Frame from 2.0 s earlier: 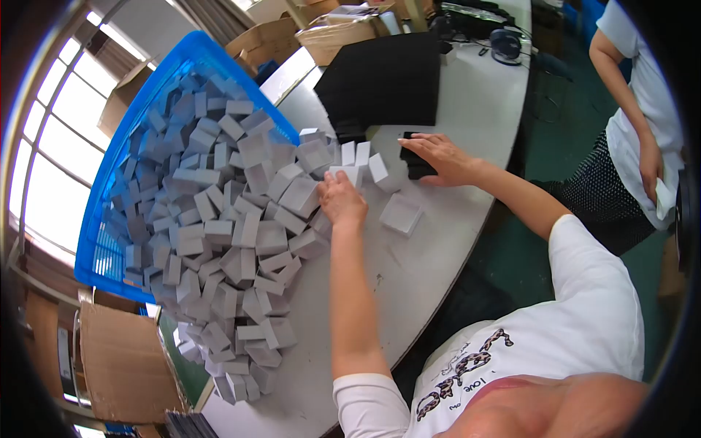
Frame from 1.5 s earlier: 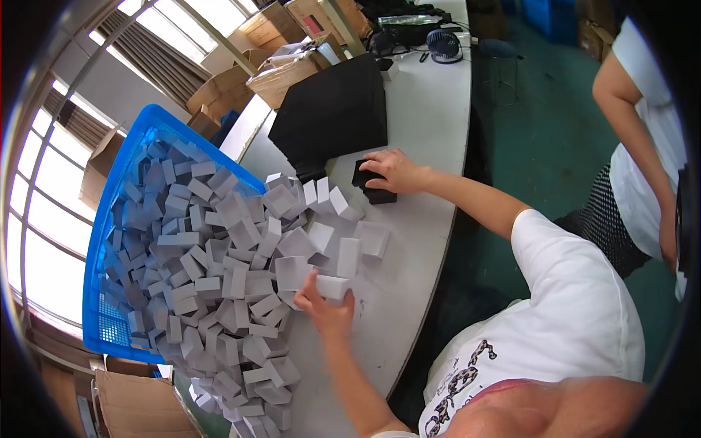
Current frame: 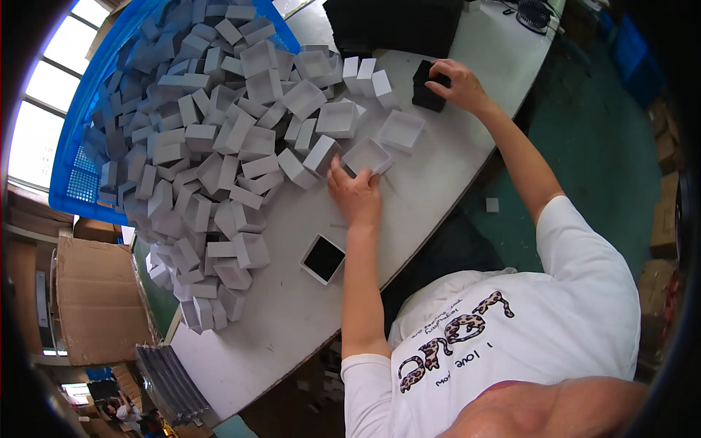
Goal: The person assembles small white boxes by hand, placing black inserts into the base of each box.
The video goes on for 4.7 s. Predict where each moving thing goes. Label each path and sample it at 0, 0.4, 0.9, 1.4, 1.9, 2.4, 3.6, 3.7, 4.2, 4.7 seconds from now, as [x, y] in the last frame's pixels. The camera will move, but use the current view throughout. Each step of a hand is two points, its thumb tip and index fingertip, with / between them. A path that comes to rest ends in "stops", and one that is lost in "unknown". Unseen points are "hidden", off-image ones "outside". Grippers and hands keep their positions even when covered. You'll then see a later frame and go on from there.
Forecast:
small white box: [367, 160] [381, 194] [301, 293] stops
small white box: [401, 131] [401, 131] [401, 131] [404, 164] [379, 204] [306, 264] [310, 258] stops
small white box: [248, 216] [248, 216] [248, 216] [248, 216] [248, 216] [248, 216] [350, 219] [353, 219] [346, 217] [346, 217]
small white box: [322, 154] [322, 154] [322, 154] [322, 154] [322, 154] [322, 154] [322, 154] [322, 154] [325, 153] [384, 176]
black foam insert: [432, 77] [382, 190] [301, 293] stops
black foam insert: hidden hidden hidden [411, 132] [370, 212] [293, 275] [310, 258] stops
black foam insert: hidden hidden hidden hidden hidden hidden hidden hidden [419, 101] [380, 175]
left hand: [376, 175]/[370, 172] [402, 207]/[355, 171] [398, 209]/[381, 189] [410, 176]/[387, 146] [397, 216]/[371, 173] [321, 254]/[298, 242] [381, 222]/[347, 196] [383, 227]/[356, 209] [342, 170]/[319, 158] [405, 195]/[365, 150]
right hand: [429, 87]/[431, 74] [398, 211]/[382, 201] [427, 98]/[430, 82] [425, 148]/[412, 130] [399, 212]/[379, 195] [434, 100]/[435, 86] [379, 223]/[359, 215] [384, 218]/[364, 213] [427, 108]/[430, 92] [399, 192]/[380, 183]

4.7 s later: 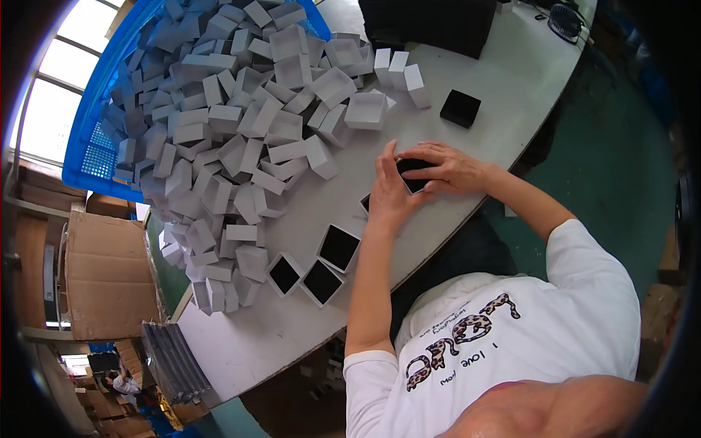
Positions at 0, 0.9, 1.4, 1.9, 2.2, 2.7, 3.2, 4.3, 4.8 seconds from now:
small white box: [415, 173] [441, 193] [441, 193] [441, 193] [441, 193] [441, 193] [441, 193] [441, 193] [395, 250]
small white box: [367, 111] [389, 153] [390, 162] [397, 165] [398, 169] [398, 169] [398, 169] [398, 169] [380, 181]
small white box: [320, 157] [320, 157] [320, 157] [320, 157] [320, 157] [325, 167] [330, 186] [346, 191] [335, 206]
black foam insert: [415, 173] [441, 193] [441, 193] [441, 193] [441, 193] [441, 193] [441, 193] [441, 193] [395, 250]
black foam insert: hidden [433, 117] [390, 162] [397, 165] [398, 169] [398, 169] [398, 169] [398, 169] [380, 181]
black foam insert: hidden hidden hidden hidden hidden [453, 108] [364, 157] [346, 192] [335, 206]
left hand: [430, 193]/[394, 144] [390, 177]/[383, 157] [394, 185]/[366, 141] [395, 187]/[377, 152] [393, 187]/[383, 166] [331, 182]/[328, 169] [350, 201]/[323, 186] [369, 203]/[361, 188] [345, 288]/[305, 249]
right hand: [425, 189]/[407, 178] [439, 133]/[430, 113] [403, 167]/[393, 164] [400, 167]/[392, 156] [419, 133]/[417, 121] [457, 119]/[458, 103] [378, 173]/[358, 155] [440, 208]/[413, 174] [409, 207]/[383, 183]

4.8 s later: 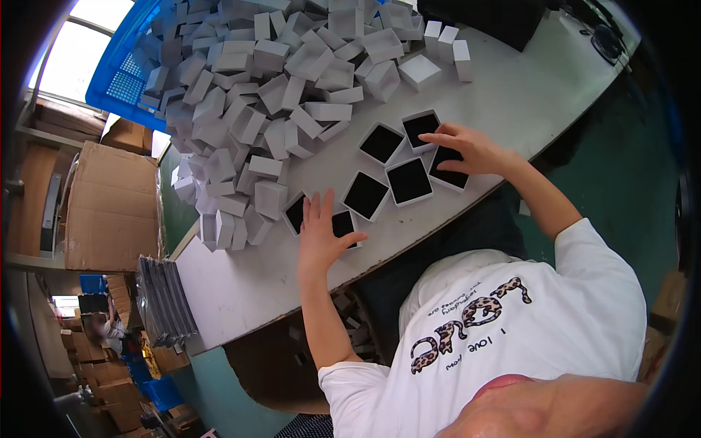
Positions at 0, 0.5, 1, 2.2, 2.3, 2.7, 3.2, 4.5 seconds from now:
small white box: [298, 214] [309, 204] [306, 207] hidden hidden hidden hidden hidden
small white box: [366, 195] [366, 195] [329, 198] hidden hidden hidden hidden hidden
small white box: [409, 182] [409, 182] [384, 181] hidden hidden hidden hidden hidden
small white box: [449, 168] [421, 174] [401, 196] hidden hidden hidden hidden hidden
small white box: [422, 129] [402, 122] [399, 134] hidden hidden hidden hidden hidden
small white box: [381, 143] [381, 143] [363, 151] hidden hidden hidden hidden hidden
small white box: hidden hidden hidden hidden hidden hidden [410, 117] [433, 168]
stack of black foam inserts: hidden hidden hidden hidden hidden [434, 15] [413, 58] [446, 73]
black foam insert: [298, 214] [309, 204] [306, 207] hidden hidden hidden hidden hidden
black foam insert: [366, 195] [366, 195] [329, 198] hidden hidden hidden hidden hidden
black foam insert: [409, 182] [409, 182] [384, 181] hidden hidden hidden hidden hidden
black foam insert: [449, 168] [421, 174] [401, 196] hidden hidden hidden hidden hidden
black foam insert: [422, 129] [402, 122] [399, 134] hidden hidden hidden hidden hidden
black foam insert: [381, 143] [381, 143] [363, 151] hidden hidden hidden hidden hidden
left hand: [365, 235]/[331, 190] [339, 233]/[329, 198] [332, 219]/[331, 210] [347, 274]/[343, 266] [363, 250]/[359, 243] [368, 237]/[362, 231] [437, 190]/[425, 166] [447, 195]/[402, 133]
right hand: [442, 166]/[421, 136] [415, 159]/[380, 143] [403, 165]/[390, 171] [429, 103]/[414, 85] [457, 52]/[446, 27] [442, 28]/[429, 3] [408, 72]/[409, 42] [448, 183]/[447, 184]

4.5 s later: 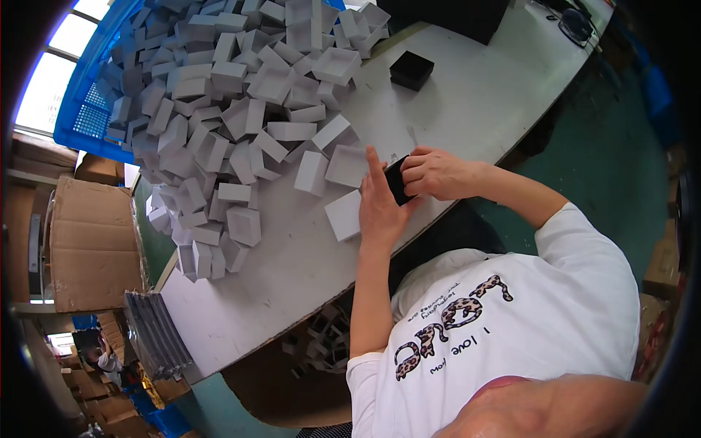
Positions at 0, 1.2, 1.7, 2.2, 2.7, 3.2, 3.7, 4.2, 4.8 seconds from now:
small white box: [346, 215] [357, 220] [382, 236] stops
small white box: [348, 165] [348, 165] [348, 165] [348, 191] [346, 199] stops
small white box: [312, 173] [312, 173] [312, 173] [312, 173] [312, 173] [304, 195] [307, 218] stops
small white box: [243, 224] [243, 224] [243, 224] [243, 224] [243, 224] [243, 224] [243, 224] [243, 223] [312, 265]
black foam insert: hidden [358, 219] [382, 236] stops
black foam insert: hidden hidden [407, 75] [350, 180] [346, 199] stops
black foam insert: hidden hidden hidden hidden hidden [393, 102] [307, 218] stops
black foam insert: hidden hidden hidden hidden hidden hidden [372, 135] [374, 133] [318, 244]
left hand: [419, 203]/[366, 147] [384, 229]/[334, 213] [366, 194]/[348, 192] [371, 200]/[322, 168] [308, 187]/[295, 192] [314, 205]/[303, 207] [329, 226]/[281, 206] [256, 234]/[252, 233] [336, 272]/[281, 258]
right hand: [420, 191]/[419, 193] [381, 222]/[372, 217] [415, 83]/[414, 73] [381, 178]/[368, 181] [381, 111]/[380, 103] [403, 105]/[398, 97] [329, 217]/[324, 213] [393, 146]/[384, 129] [343, 255]/[320, 242]

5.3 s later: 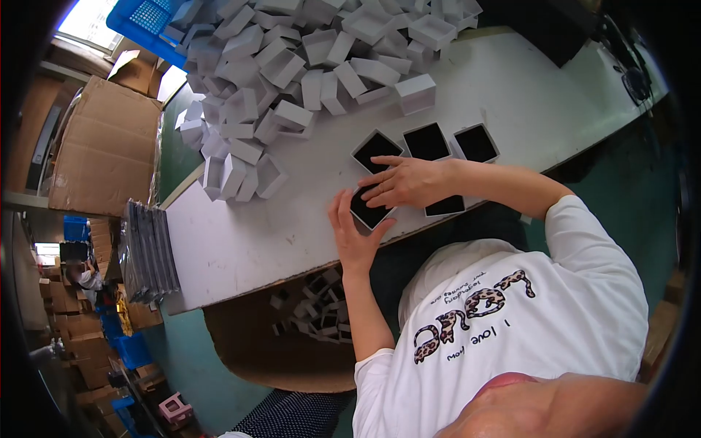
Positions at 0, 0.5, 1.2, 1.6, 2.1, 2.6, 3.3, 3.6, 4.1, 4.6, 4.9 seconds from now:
small white box: [476, 143] [475, 145] [436, 148] [426, 144] [408, 142] [401, 148] [401, 151] [346, 217] hidden hidden hidden
small white box: [445, 205] [445, 205] [416, 196] [412, 197] [408, 192] [404, 191] [387, 197] [347, 265] hidden hidden hidden
small white box: [427, 143] [427, 143] [397, 140] [378, 139] [368, 145] [353, 144] [347, 151] [300, 228] hidden hidden hidden
small white box: [377, 152] [377, 152] [353, 153] [333, 152] [384, 107] [382, 106] [375, 115] [318, 186] hidden hidden hidden
small white box: [371, 207] [388, 199] hidden hidden [342, 199] [338, 194] [325, 196] [289, 274] hidden hidden hidden
black foam insert: [476, 143] [475, 145] [436, 148] [426, 144] [408, 142] [401, 148] [401, 151] [346, 217] hidden hidden hidden
black foam insert: [445, 205] [445, 205] [416, 196] [412, 197] [408, 192] [404, 191] [387, 197] [347, 265] hidden hidden hidden
black foam insert: [427, 143] [427, 143] [397, 140] [378, 139] [368, 145] [353, 144] [347, 151] [300, 228] hidden hidden hidden
black foam insert: [377, 152] [377, 152] [353, 153] [333, 152] [384, 107] [382, 106] [375, 115] [318, 186] hidden hidden hidden
black foam insert: [371, 206] [388, 199] hidden hidden [342, 199] [338, 194] [325, 196] hidden hidden hidden hidden
left hand: [393, 220]/[349, 190] [419, 194]/[385, 158] [412, 198]/[386, 151] [392, 183]/[374, 134] [391, 178]/[386, 154] [389, 177]/[389, 131] [380, 187]/[381, 161] [334, 253]/[330, 235] [312, 340]/[297, 331] [335, 261]/[331, 255] [392, 177]/[393, 169]
right hand: [393, 211]/[371, 204] [472, 181]/[463, 133] [426, 181]/[414, 152] [416, 177]/[404, 147] [404, 167]/[390, 136] [402, 144]/[372, 116] [406, 138]/[387, 112] [412, 122]/[394, 103] [411, 121]/[396, 108] [574, 38]/[595, 26] [552, 40]/[562, 17]

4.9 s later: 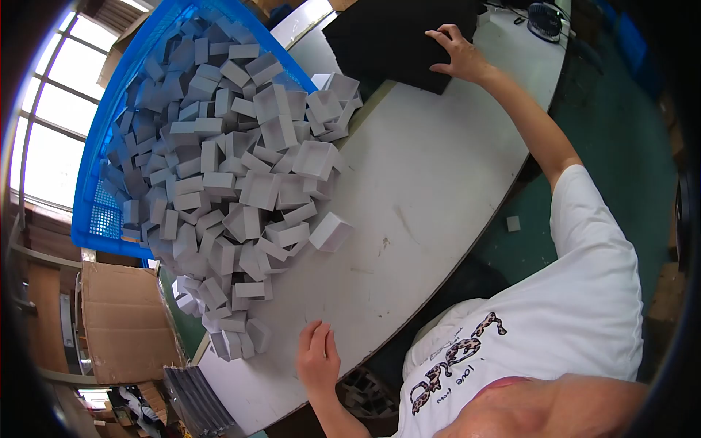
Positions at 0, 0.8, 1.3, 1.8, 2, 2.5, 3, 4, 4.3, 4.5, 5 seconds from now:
small white box: hidden hidden hidden hidden hidden [312, 248] [351, 325] [334, 339] [323, 371] stops
small white box: hidden hidden hidden hidden hidden hidden [321, 253] [321, 253] [321, 253] [323, 241] [351, 295]
stack of black foam inserts: hidden hidden [430, 90] [391, 129] [390, 112] [403, 98] [415, 128] stops
stack of black foam inserts: hidden hidden hidden hidden [411, 140] [411, 140] [368, 207] [353, 240] stops
black foam insert: hidden hidden hidden hidden hidden hidden hidden [331, 342] [323, 371] stops
black foam insert: hidden hidden hidden hidden hidden hidden hidden hidden hidden [367, 206] [352, 290]
left hand: [329, 332]/[327, 326] [439, 31]/[433, 33] [442, 38]/[434, 34] [356, 146]/[338, 128] [331, 173]/[306, 157] [348, 247]/[336, 239] [376, 317]/[369, 316] [380, 310]/[349, 302] [358, 316]/[336, 307] [350, 256]/[324, 241] [374, 298]/[320, 269]
right hand: [433, 67]/[429, 31] [432, 87]/[421, 41] [436, 101]/[426, 75] [401, 145]/[379, 124] [391, 129]/[373, 97] [397, 125]/[388, 96] [373, 219]/[363, 211] [371, 320]/[357, 307] [371, 220]/[365, 200] [369, 219]/[368, 201] [370, 304]/[346, 296]

